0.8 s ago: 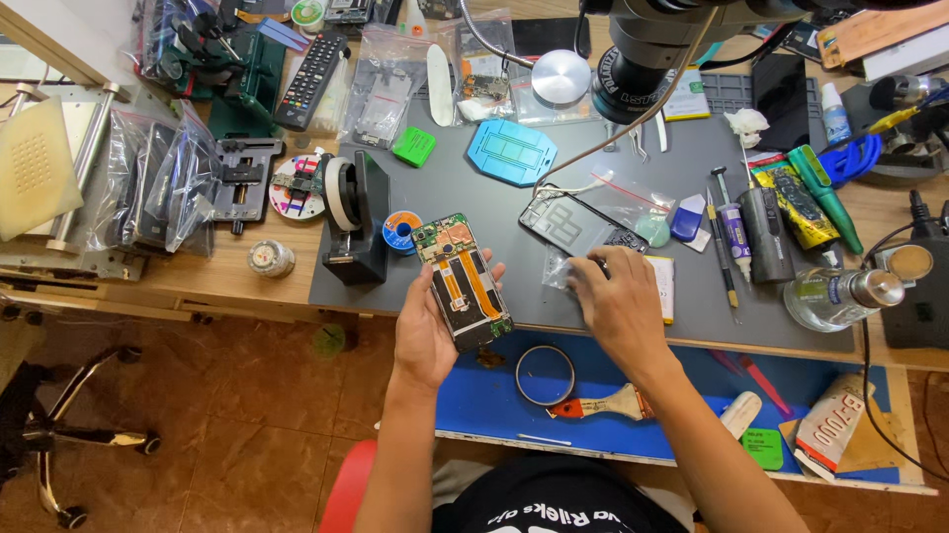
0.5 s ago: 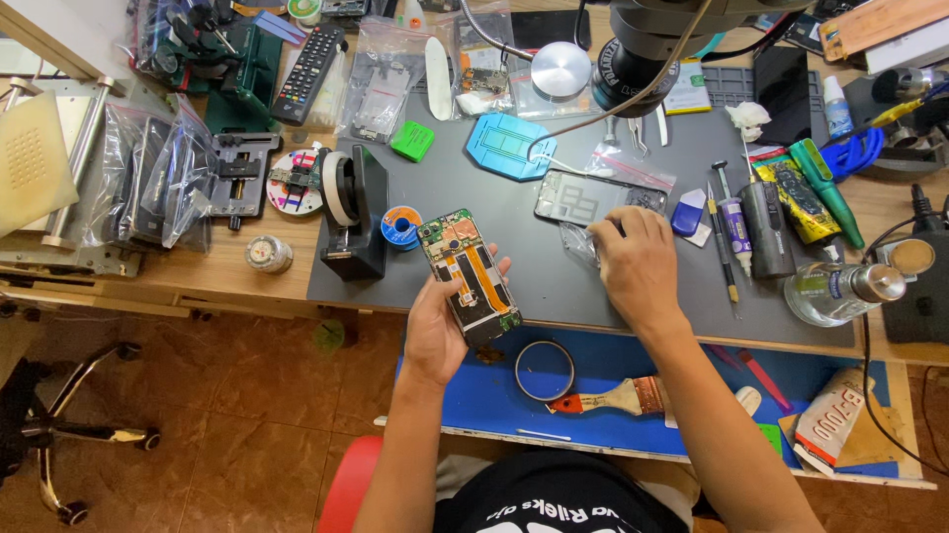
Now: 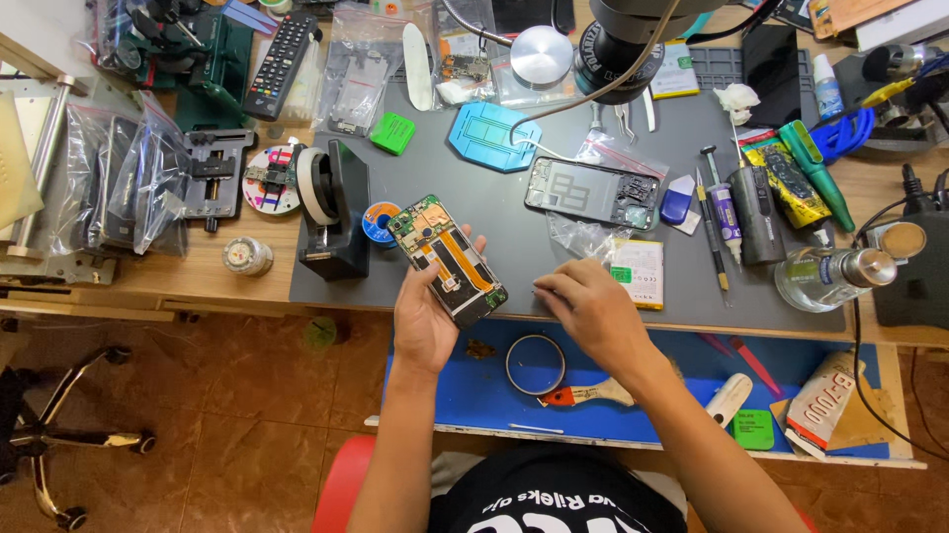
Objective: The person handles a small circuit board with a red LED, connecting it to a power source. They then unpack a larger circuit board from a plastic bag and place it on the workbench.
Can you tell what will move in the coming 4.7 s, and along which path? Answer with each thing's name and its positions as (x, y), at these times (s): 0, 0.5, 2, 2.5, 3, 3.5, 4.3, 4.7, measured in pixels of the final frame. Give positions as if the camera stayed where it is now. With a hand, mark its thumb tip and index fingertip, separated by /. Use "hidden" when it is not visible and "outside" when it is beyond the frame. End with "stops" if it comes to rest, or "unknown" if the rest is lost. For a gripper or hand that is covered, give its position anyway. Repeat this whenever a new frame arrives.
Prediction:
opened phone with orange flex cables: (448, 261) (457, 250) (491, 256) (502, 265) (497, 265) (492, 261) (502, 262) (503, 265)
left hand: (442, 269)/(443, 226) (450, 253)/(454, 213) (512, 282)/(480, 231) (453, 294)/(455, 267) (409, 282)/(403, 262) (507, 280)/(508, 252) (447, 262)/(455, 239) (218, 144)/(226, 120)
right hand: (541, 289)/(539, 284) (535, 341)/(552, 340) (519, 306)/(531, 249) (539, 303)/(536, 260) (537, 300)/(538, 265) (533, 298)/(522, 264) (527, 296)/(520, 277) (402, 213)/(394, 196)

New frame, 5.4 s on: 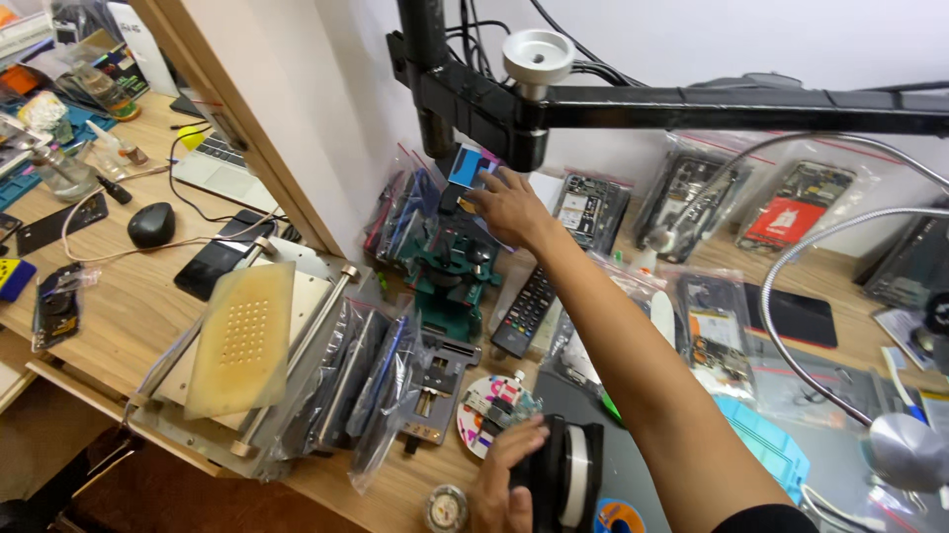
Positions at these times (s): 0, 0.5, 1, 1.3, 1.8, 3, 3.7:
blue and black adhesive sheet: (473, 167) (475, 185) (667, 441) outside outside outside outside
left hand: (518, 491)/(542, 443) (508, 492)/(534, 443) (511, 520)/(541, 475) outside outside outside outside
right hand: (478, 207)/(468, 198) (493, 199)/(489, 194) (689, 442)/(689, 432) outside outside outside outside

